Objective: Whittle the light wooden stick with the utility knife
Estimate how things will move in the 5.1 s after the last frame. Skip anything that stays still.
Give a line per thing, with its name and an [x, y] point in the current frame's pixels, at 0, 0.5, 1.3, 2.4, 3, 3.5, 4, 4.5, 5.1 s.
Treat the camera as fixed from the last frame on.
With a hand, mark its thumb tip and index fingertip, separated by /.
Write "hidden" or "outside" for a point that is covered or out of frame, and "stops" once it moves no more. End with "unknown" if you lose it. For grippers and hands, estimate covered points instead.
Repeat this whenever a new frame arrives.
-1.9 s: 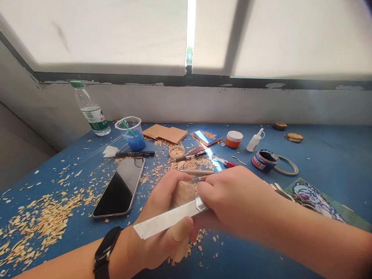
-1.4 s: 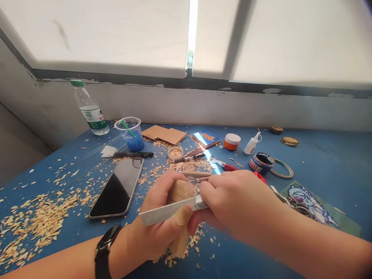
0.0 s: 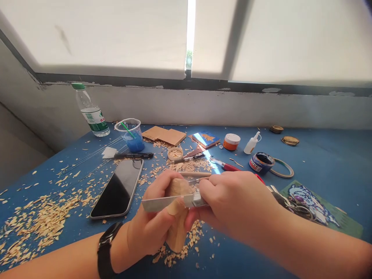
light wooden block: [177, 217] [175, 219] [180, 220] [182, 219] [179, 216] [184, 223] [182, 217] [177, 218] [181, 224]
red utility knife with long silver blade: [198, 200] [200, 194] [198, 200] [201, 198] [205, 186] [204, 210] [201, 193] [205, 187] [201, 202]
left hand: [183, 194]/[187, 189] [170, 186]/[184, 187] [182, 191]/[188, 189] [185, 192]/[190, 192] [179, 179]/[182, 187] [195, 213]/[194, 199] [187, 188]/[188, 194] [176, 180]/[184, 191] [183, 197]/[187, 195]
right hand: [193, 208]/[214, 203] [184, 218]/[214, 203] [201, 203]/[214, 204] [200, 203]/[217, 201] [190, 203]/[219, 195] [196, 232]/[220, 220] [198, 202]/[216, 200] [185, 216]/[221, 201] [196, 212]/[215, 208]

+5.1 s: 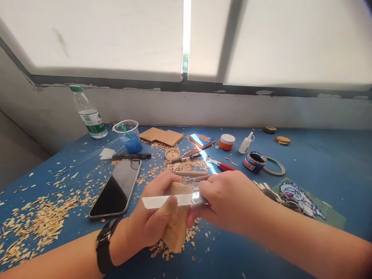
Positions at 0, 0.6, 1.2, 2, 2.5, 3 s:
light wooden block: [177, 219] [176, 218] [173, 220] [176, 231] [179, 223] [181, 227]
red utility knife with long silver blade: [196, 199] [197, 202] [198, 189] [192, 214] [193, 205] [195, 213]
left hand: [178, 193]/[183, 193] [176, 193]/[182, 192] [175, 183]/[182, 194] [180, 217]/[191, 196] [174, 199]/[192, 188] [186, 216]/[197, 194]
right hand: [192, 208]/[210, 204] [185, 216]/[210, 210] [180, 215]/[212, 200] [178, 230]/[198, 216] [186, 219]/[196, 208] [185, 229]/[203, 213]

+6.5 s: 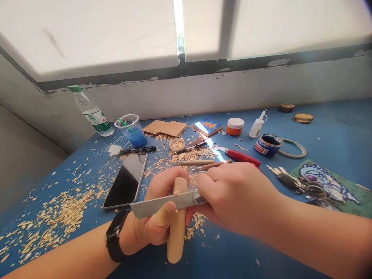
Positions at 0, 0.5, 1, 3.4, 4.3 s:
red utility knife with long silver blade: [198, 198] [200, 182] [197, 193] [193, 206] [197, 192]
right hand: [193, 199]/[208, 196] [190, 196]/[215, 190] [202, 201]/[205, 200] [213, 203]/[206, 203] [204, 198]/[207, 198]

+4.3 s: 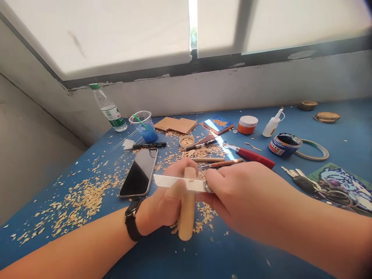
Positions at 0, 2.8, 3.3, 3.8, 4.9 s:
light wooden block: [188, 205] [191, 190] [189, 187] [187, 184] hidden
red utility knife with long silver blade: [208, 187] [200, 200] [201, 189] [199, 189] [202, 188]
left hand: [188, 175]/[201, 182] [198, 215]/[231, 217] unknown
right hand: [215, 194]/[218, 194] [215, 192]/[213, 196] [223, 190]/[213, 191] [222, 194]/[216, 197] [227, 191]/[213, 190]

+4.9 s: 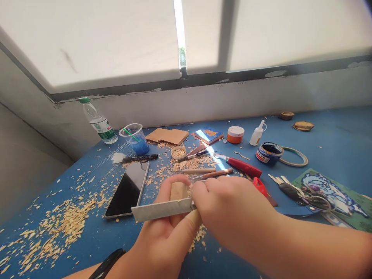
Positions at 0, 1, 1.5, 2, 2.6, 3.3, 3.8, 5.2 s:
light wooden block: hidden [172, 206] [178, 215] [173, 214] [168, 214] [173, 203] [176, 199] [169, 191]
red utility knife with long silver blade: [193, 204] [197, 198] [193, 199] [191, 199] [191, 192] [187, 200] [189, 197] [187, 181]
right hand: [217, 206]/[204, 206] [215, 211]/[216, 214] [210, 210]/[205, 205] [192, 208]/[188, 189] [188, 200]/[203, 195] [196, 206]/[198, 199] [199, 201]/[203, 198] [205, 190]/[203, 190]

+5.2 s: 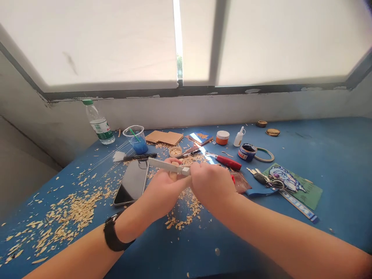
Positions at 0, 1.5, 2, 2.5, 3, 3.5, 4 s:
light wooden block: [174, 175] [166, 173] [170, 174] [177, 184] [178, 182] [174, 177] [181, 175]
red utility knife with long silver blade: [186, 170] [179, 168] [182, 172] [189, 180] [189, 185] [203, 157] [200, 157]
left hand: [193, 171]/[184, 169] [187, 170]/[179, 165] [186, 177]/[185, 166] [189, 189]/[190, 168] [192, 191]/[184, 167] [178, 163]/[172, 164] [176, 175]/[175, 173]
right hand: [200, 177]/[198, 177] [188, 174]/[188, 175] [180, 180]/[187, 174] [187, 187]/[196, 180] [191, 192]/[198, 186] [198, 161]/[210, 165] [195, 161]/[209, 165]

